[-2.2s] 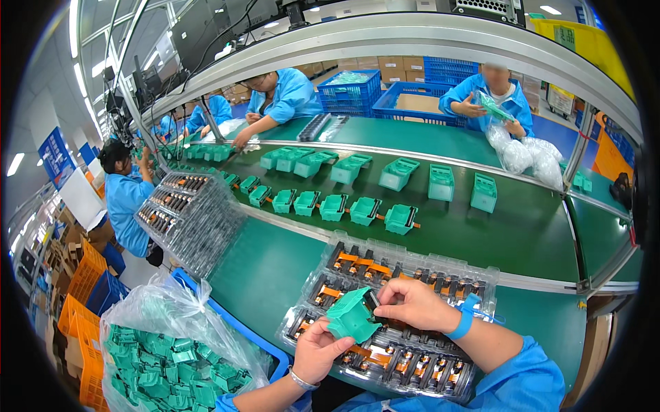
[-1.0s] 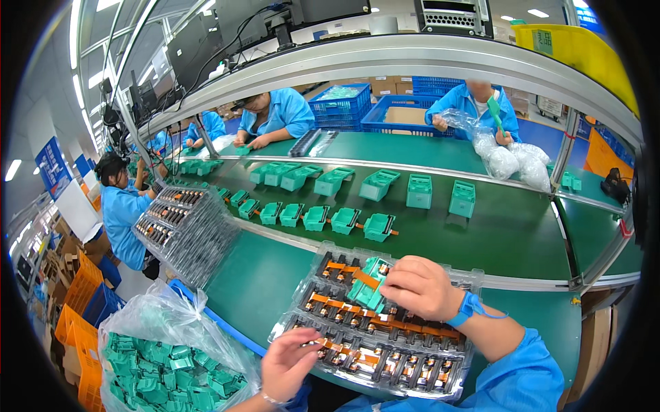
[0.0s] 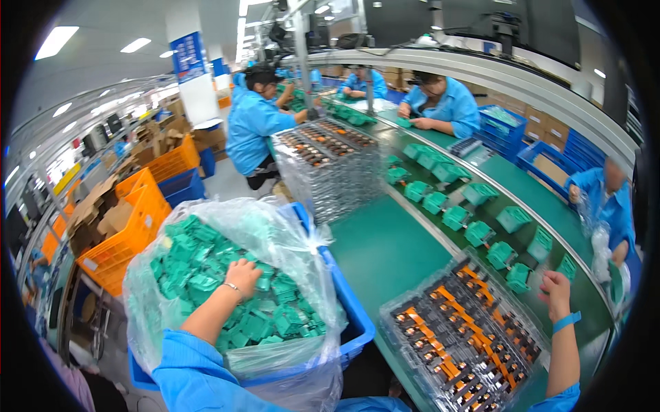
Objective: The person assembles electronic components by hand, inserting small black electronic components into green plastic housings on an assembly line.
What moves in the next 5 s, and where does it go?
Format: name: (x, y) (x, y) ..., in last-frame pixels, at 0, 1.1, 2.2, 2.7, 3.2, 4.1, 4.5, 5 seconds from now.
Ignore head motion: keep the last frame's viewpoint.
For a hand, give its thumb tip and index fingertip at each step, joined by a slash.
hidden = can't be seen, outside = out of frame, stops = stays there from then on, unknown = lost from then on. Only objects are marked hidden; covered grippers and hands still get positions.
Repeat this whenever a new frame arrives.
green plastic housing: hidden (433, 296) (477, 318) (477, 316) (480, 323) (488, 328) (489, 341) (549, 285)
black component with orange ribbon: hidden (488, 282) (516, 306) (530, 307) (514, 312) (521, 326) (527, 338) (561, 284)
left hand: (253, 289)/(256, 276) (416, 302)/(430, 294) (453, 329)/(460, 309) (453, 333)/(456, 305) (457, 338)/(461, 311) (456, 341)/(461, 312) (451, 353)/(456, 326) (344, 340)/(350, 327)
right hand: (546, 278)/(545, 274) (465, 292)/(472, 286) (486, 315)/(488, 308) (499, 324)/(505, 312) (488, 324)/(490, 318) (489, 335)/(497, 325) (489, 348)/(509, 333) (549, 287)/(556, 279)

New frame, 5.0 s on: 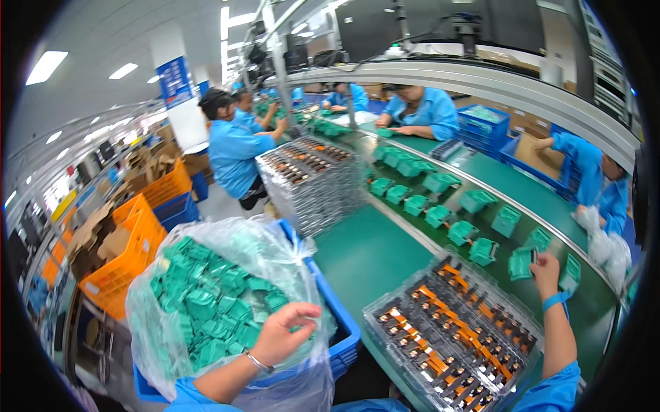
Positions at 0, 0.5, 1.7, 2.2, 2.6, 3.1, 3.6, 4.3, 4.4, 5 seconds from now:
green plastic housing: (522, 264) (505, 252) stops
black component with orange ribbon: (534, 261) (516, 255) stops
green plastic housing: hidden hidden (258, 285) (443, 338) (454, 303) (438, 294) (444, 306) (451, 315) (451, 315) (530, 267)
black component with orange ribbon: hidden hidden (461, 275) (471, 281) (479, 287) (500, 281) (479, 294) (474, 309) (475, 310) (542, 267)
left hand: (313, 327)/(317, 315) (235, 279)/(229, 265) (246, 288)/(256, 273) (437, 328)/(438, 307) (431, 321)/(432, 308) (417, 307)/(416, 300) (425, 322)/(423, 311) (427, 330)/(425, 319) (427, 330)/(425, 320) (382, 363)/(387, 349)
right hand: (532, 268)/(538, 259) (531, 267)/(533, 261) (452, 281)/(457, 284) (440, 342)/(439, 315) (462, 304)/(458, 302) (481, 302)/(484, 290) (464, 314)/(468, 306) (458, 323)/(461, 317) (458, 323)/(462, 319) (540, 271)/(546, 271)

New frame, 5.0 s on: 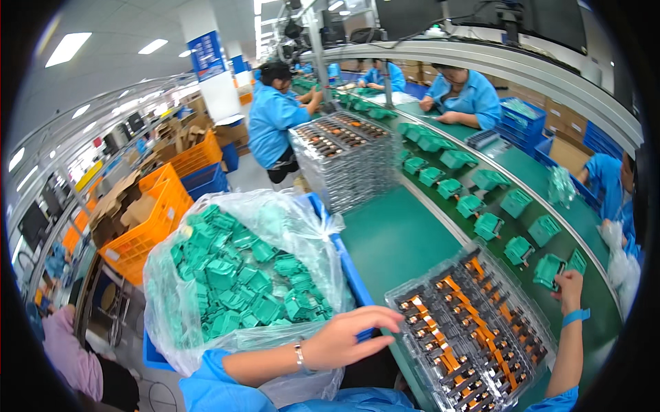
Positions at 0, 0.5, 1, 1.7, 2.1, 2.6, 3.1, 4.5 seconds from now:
black component with orange ribbon: (560, 272) (547, 269) stops
green plastic housing: hidden hidden (214, 238) (408, 277) (416, 275) (435, 289) (447, 304) (511, 304)
black component with orange ribbon: hidden hidden hidden (458, 256) (470, 262) (490, 273) (477, 304) (518, 299)
left hand: (389, 341)/(397, 328) (215, 277)/(221, 257) (209, 245)/(204, 227) (400, 279)/(404, 270) (404, 287)/(413, 277) (424, 305)/(434, 290) (435, 324)/(435, 308) (390, 327)/(399, 308)
right hand: (558, 277)/(563, 279) (569, 267)/(571, 265) (501, 304)/(498, 298) (446, 268)/(455, 256) (471, 248)/(464, 245) (500, 287)/(496, 279) (478, 319)/(487, 313) (519, 324)/(521, 314)

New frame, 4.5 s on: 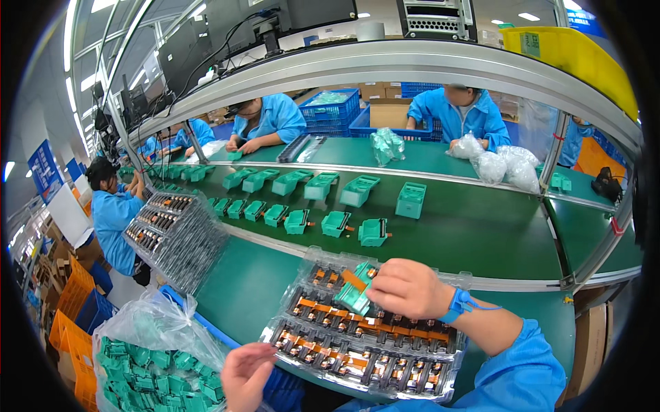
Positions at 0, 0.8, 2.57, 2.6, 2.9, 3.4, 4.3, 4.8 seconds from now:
green plastic housing: (357, 289) (388, 236) stops
black component with orange ribbon: (368, 278) (399, 234) stops
green plastic housing: hidden hidden (325, 310) (326, 309) (343, 312) (349, 321) (355, 330) (398, 269)
black component with orange ribbon: hidden hidden (429, 298) (426, 297) (397, 303) (375, 305) (374, 321) (407, 260)
left hand: (265, 366)/(258, 348) (188, 404)/(178, 391) (317, 319)/(324, 304) (317, 320)/(324, 304) (333, 333)/(327, 321) (343, 342)/(335, 328) (348, 351)/(341, 337) (256, 364)/(252, 351)
right hand: (382, 299)/(373, 292) (429, 219)/(430, 220) (435, 303)/(425, 296) (429, 301)/(419, 293) (395, 313)/(392, 297) (375, 316)/(377, 302) (371, 331)/(381, 320) (419, 275)/(418, 270)

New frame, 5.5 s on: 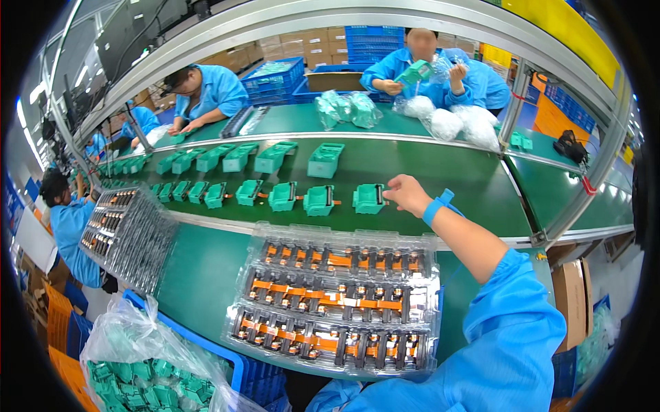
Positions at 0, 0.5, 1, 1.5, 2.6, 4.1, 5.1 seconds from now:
green plastic housing: (368, 198) (329, 198) stops
black component with orange ribbon: (381, 195) (341, 194) stops
green plastic housing: hidden hidden hidden (252, 314) (289, 306) (339, 263) (375, 205)
black component with orange ribbon: hidden hidden (407, 277) (346, 301) (319, 289) (352, 251) (387, 202)
left hand: outside outside/(202, 406) (140, 396)/(131, 386) (221, 326)/(239, 300) (278, 330)/(272, 322) (221, 368)/(205, 353) outside/(169, 408)
right hand: (384, 193)/(389, 187) (411, 309)/(400, 304) (412, 283)/(408, 275) (354, 312)/(351, 301) (323, 303)/(325, 289) (369, 273)/(360, 263) (396, 269)/(388, 261)

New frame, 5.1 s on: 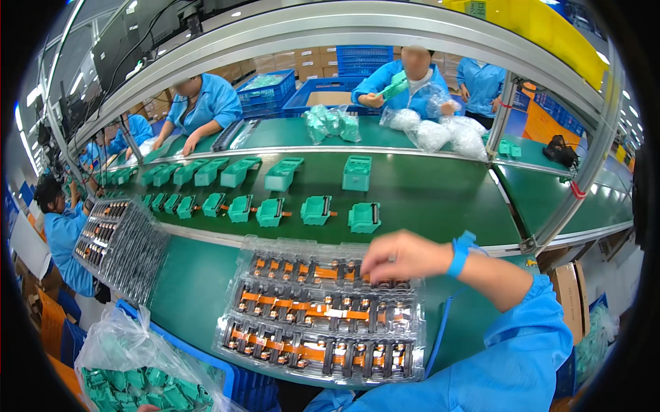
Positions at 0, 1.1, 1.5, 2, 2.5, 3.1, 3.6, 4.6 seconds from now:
green plastic housing: hidden (292, 326) (274, 321) (256, 319) (293, 322) (296, 326) (302, 330) (381, 213)
black component with orange ribbon: hidden (312, 309) (289, 297) (297, 298) (306, 306) (306, 311) (312, 321) (393, 209)
left hand: outside/(157, 410) (272, 338)/(270, 327) (267, 342)/(262, 319) (248, 334)/(255, 322) (277, 337)/(270, 319) (282, 340)/(274, 320) (290, 348)/(279, 324) (188, 400)/(178, 388)
right hand: (375, 281)/(367, 273) (319, 329)/(316, 315) (289, 305)/(291, 301) (309, 307)/(310, 295) (314, 317)/(315, 309) (314, 319)/(315, 312) (316, 328)/(317, 320) (398, 203)/(400, 203)

